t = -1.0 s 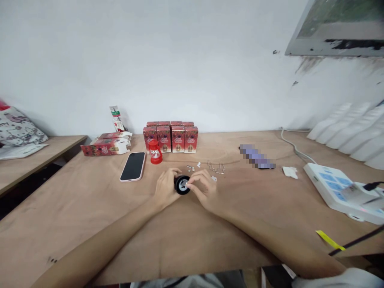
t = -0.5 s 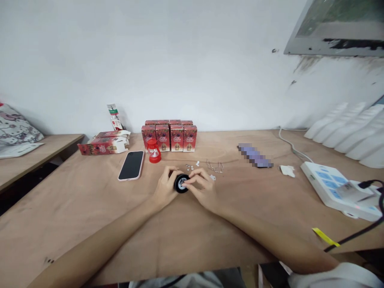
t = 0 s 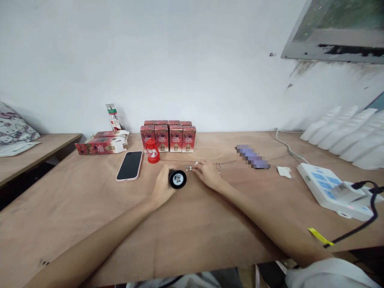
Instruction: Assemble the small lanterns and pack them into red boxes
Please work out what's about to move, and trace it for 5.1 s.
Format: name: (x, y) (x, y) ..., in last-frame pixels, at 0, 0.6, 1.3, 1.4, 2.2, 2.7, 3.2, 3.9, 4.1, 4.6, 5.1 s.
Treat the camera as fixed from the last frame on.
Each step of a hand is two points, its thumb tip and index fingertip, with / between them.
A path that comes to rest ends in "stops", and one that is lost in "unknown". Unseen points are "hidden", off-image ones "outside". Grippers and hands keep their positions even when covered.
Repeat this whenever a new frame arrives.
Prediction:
small black lantern: (178, 179) (177, 180) (175, 177) (175, 177) (175, 177) (175, 177) (171, 172) (176, 179) stops
white battery cover: hidden hidden hidden hidden hidden hidden (211, 177) (187, 177) (179, 179) stops
silver button battery: (191, 168) (181, 177) (175, 177) (175, 177) hidden hidden hidden hidden hidden hidden hidden
silver button battery: hidden hidden hidden (186, 170) (177, 175) (176, 176) (171, 172) (176, 178) hidden hidden hidden
left hand: (176, 181)/(176, 173) (178, 180)/(177, 173) (177, 178)/(175, 171) (177, 178)/(175, 171) (178, 177)/(175, 171) (177, 178)/(176, 171) (179, 174)/(169, 166) (179, 179)/(175, 173) stops
right hand: (193, 170)/(192, 170) (184, 175)/(183, 177) (186, 171)/(186, 173) (186, 171)/(186, 173) (178, 174)/(178, 177) (179, 184)/(176, 177) (214, 181)/(205, 175) (191, 179)/(192, 187) (179, 182)/(180, 190) (180, 186)/(176, 187) (184, 186)/(177, 186)

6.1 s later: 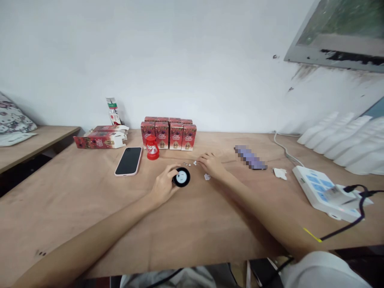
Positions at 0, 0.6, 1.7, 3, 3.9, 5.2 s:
small black lantern: (182, 177) (180, 176) (182, 177) (183, 178) (183, 179) (165, 166)
white battery cover: (182, 177) (180, 176) (182, 177) (183, 178) (183, 179) (165, 166)
left hand: (181, 181)/(180, 175) (176, 180)/(179, 175) (177, 180)/(182, 175) (174, 180)/(183, 167) (176, 181)/(185, 169) (174, 168)/(161, 159)
right hand: (198, 162)/(196, 164) (197, 164)/(194, 165) (191, 171)/(192, 173) (185, 175)/(187, 180) (187, 175)/(185, 181) (214, 168)/(212, 165)

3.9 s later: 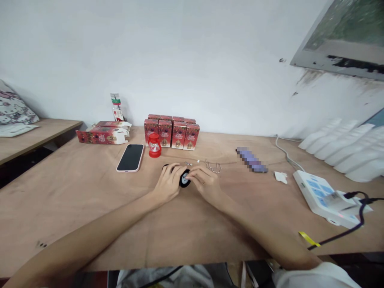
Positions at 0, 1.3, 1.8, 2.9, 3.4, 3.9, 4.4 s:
small black lantern: (185, 178) (167, 164) (168, 163) (175, 170) stops
wire lantern handle: (217, 167) (214, 166) (213, 164) (195, 175) stops
white battery cover: (185, 178) (167, 164) (157, 160) hidden hidden hidden hidden
left hand: (177, 179)/(187, 168) (176, 167)/(163, 157) (168, 158)/(156, 157) (173, 163)/(169, 163) (175, 161)/(170, 162) stops
right hand: (189, 174)/(187, 180) (215, 168)/(213, 165) (216, 164)/(212, 163) (192, 180)/(191, 163) (190, 182)/(189, 167) (190, 180)/(190, 165) (191, 179)/(189, 165)

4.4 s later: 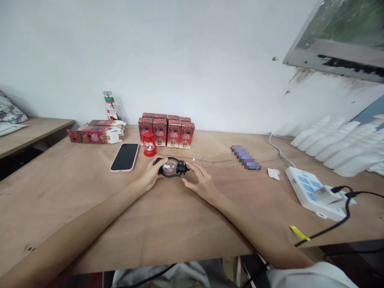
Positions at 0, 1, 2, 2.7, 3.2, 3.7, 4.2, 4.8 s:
small black lantern: (172, 167) (173, 169) (176, 165) (182, 168) (186, 163) (213, 145) (213, 148) (213, 148)
red cardboard lantern box: (94, 137) (94, 137) (94, 137) (94, 137) (94, 137) (87, 139) (119, 130) (166, 171)
wire lantern handle: (191, 174) (191, 174) (197, 165) (182, 171) (186, 164) hidden hidden hidden
left hand: (170, 159)/(167, 160) (171, 162)/(166, 161) (174, 163)/(169, 162) (179, 181)/(179, 163) (117, 143)/(118, 130) (115, 138)/(108, 131) (130, 148)/(126, 133) (168, 185)/(172, 175)
right hand: (185, 177)/(184, 164) (187, 177)/(184, 162) (199, 163)/(197, 152) (191, 163)/(188, 153) (185, 168)/(191, 144) (209, 147)/(220, 136) (202, 160)/(210, 145) (184, 188)/(178, 189)

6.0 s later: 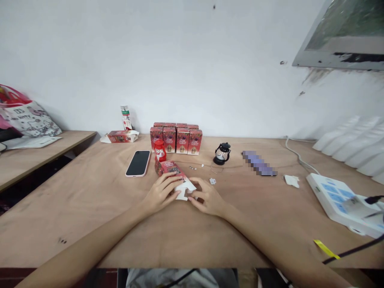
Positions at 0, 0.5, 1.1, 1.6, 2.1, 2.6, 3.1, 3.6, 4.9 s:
small black lantern: (222, 154) (222, 154) (222, 154) (222, 154) (222, 154) (222, 154) (222, 154) (219, 153) (197, 162)
red cardboard lantern box: (175, 176) (175, 174) (169, 179) (171, 181) (171, 184) (176, 187) (177, 179) (193, 177) (195, 181)
left hand: (179, 191)/(185, 182) (178, 188)/(184, 179) (181, 192)/(181, 183) (183, 195)/(185, 189) (185, 198)/(187, 193) (191, 213)/(190, 200) (176, 183)/(161, 157) (189, 186)/(184, 164) (194, 193)/(185, 170)
right hand: (190, 197)/(190, 199) (191, 196)/(189, 200) (199, 194)/(195, 192) (187, 197)/(189, 189) (186, 199)/(189, 186) (187, 208)/(183, 181) (185, 208)/(179, 200) (217, 155)/(215, 145) (200, 167)/(195, 158)

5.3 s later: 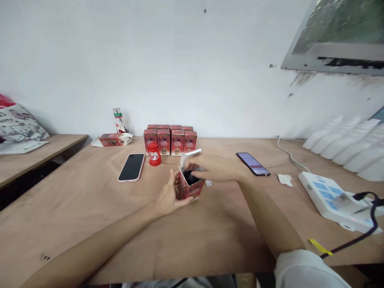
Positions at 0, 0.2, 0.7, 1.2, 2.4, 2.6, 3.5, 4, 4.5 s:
left hand: (191, 198)/(175, 166) (190, 198)/(185, 171) (188, 196)/(186, 173) (189, 198)/(184, 170) (195, 201)/(191, 174) stops
right hand: (196, 170)/(191, 172) (204, 159)/(190, 160) (199, 157)/(184, 151) (199, 164)/(185, 155) (193, 172)/(178, 165) (195, 174)/(178, 165) (191, 185)/(175, 171) (192, 183)/(175, 168) (183, 165)/(172, 153)

